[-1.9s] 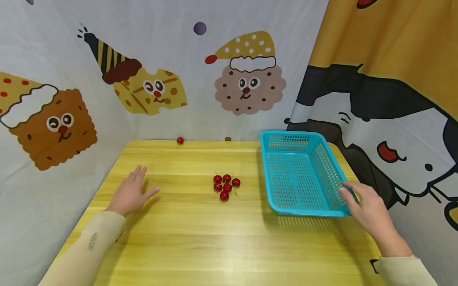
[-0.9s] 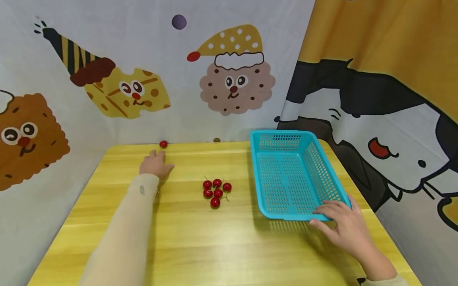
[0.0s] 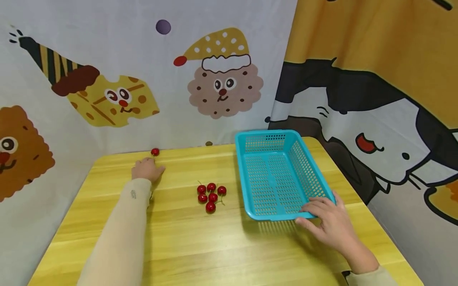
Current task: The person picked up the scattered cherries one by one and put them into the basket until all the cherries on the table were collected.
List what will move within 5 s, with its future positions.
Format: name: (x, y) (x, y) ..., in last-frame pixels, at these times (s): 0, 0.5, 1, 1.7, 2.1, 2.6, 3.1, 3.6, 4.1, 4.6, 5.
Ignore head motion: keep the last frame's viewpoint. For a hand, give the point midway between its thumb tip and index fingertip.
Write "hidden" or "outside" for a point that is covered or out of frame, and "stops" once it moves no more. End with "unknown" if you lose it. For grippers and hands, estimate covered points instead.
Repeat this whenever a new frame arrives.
turquoise plastic basket: (279, 175) (270, 176) (270, 177) (270, 176) (269, 176) (268, 174) (264, 173) stops
red cherry: (155, 152) (202, 151) (256, 212) (245, 213) (237, 214) stops
red cherry: (203, 199) (203, 199) (203, 199) (203, 199) (203, 199) (200, 198) (198, 198) (196, 197) (228, 190) (251, 199) (252, 202)
left hand: (159, 164) (202, 162) (259, 205) (255, 210) (245, 189) (218, 204) (203, 198) (198, 197) (233, 191) (258, 201) (258, 203)
right hand: (300, 218) (292, 219) (290, 219) (288, 221) (287, 220) (283, 218) (279, 217) stops

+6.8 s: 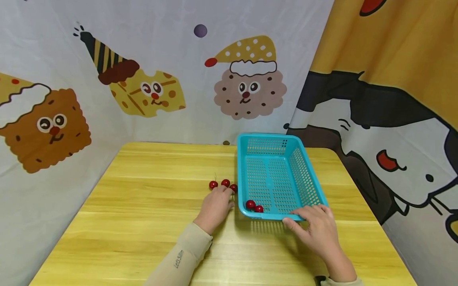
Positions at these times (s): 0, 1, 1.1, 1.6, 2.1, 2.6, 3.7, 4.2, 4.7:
red cherry: hidden (233, 176) (246, 179) (265, 197) (268, 203) (271, 210) stops
red cherry: (224, 193) (224, 193) (224, 193) (224, 193) (224, 193) (224, 193) (224, 193) (225, 199) (226, 203)
left hand: (235, 200) (241, 176) (255, 180) (275, 198) (275, 199) (275, 199) (222, 194) (230, 197) (228, 204)

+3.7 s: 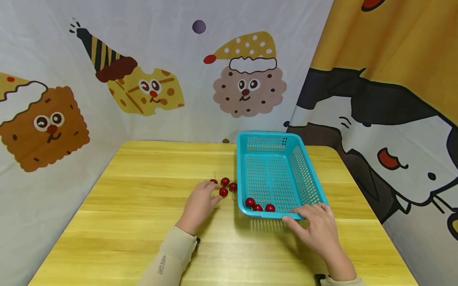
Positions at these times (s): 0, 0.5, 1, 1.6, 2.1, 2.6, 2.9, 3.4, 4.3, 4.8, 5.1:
red cherry: (223, 191) (224, 197) (225, 202) (251, 197) (253, 204) (252, 204) (252, 204) (251, 206) stops
left hand: (222, 193) (230, 195) (228, 203) (254, 199) (259, 205) (259, 206) (259, 206) (256, 204) (216, 192) stops

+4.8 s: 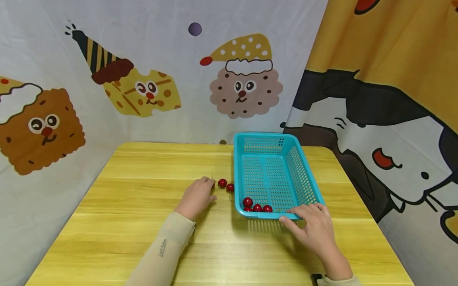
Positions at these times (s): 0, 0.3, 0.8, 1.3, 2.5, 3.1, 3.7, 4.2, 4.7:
red cherry: (213, 186) hidden hidden hidden (257, 198) hidden hidden hidden hidden
left hand: (217, 191) (215, 193) (216, 190) (214, 190) (262, 200) (261, 201) (262, 203) (241, 183) (225, 187)

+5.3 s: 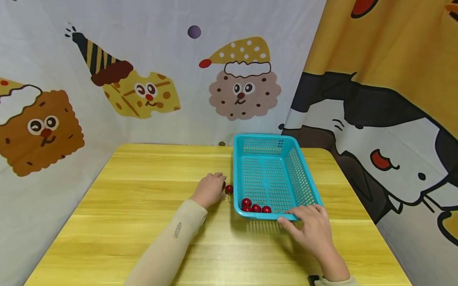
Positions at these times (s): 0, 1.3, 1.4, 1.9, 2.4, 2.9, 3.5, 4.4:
red cherry: (224, 185) (263, 194) (263, 199) (262, 200) (269, 205) stops
left hand: (227, 187) (270, 197) (271, 201) (270, 201) (270, 200) (245, 171) (234, 186) (230, 187)

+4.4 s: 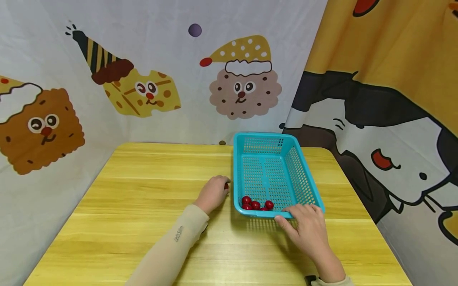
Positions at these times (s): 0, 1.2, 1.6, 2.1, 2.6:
red cherry: (226, 186) (248, 188) (249, 184) stops
left hand: (230, 186) (252, 184) (239, 172) (236, 186) (246, 195)

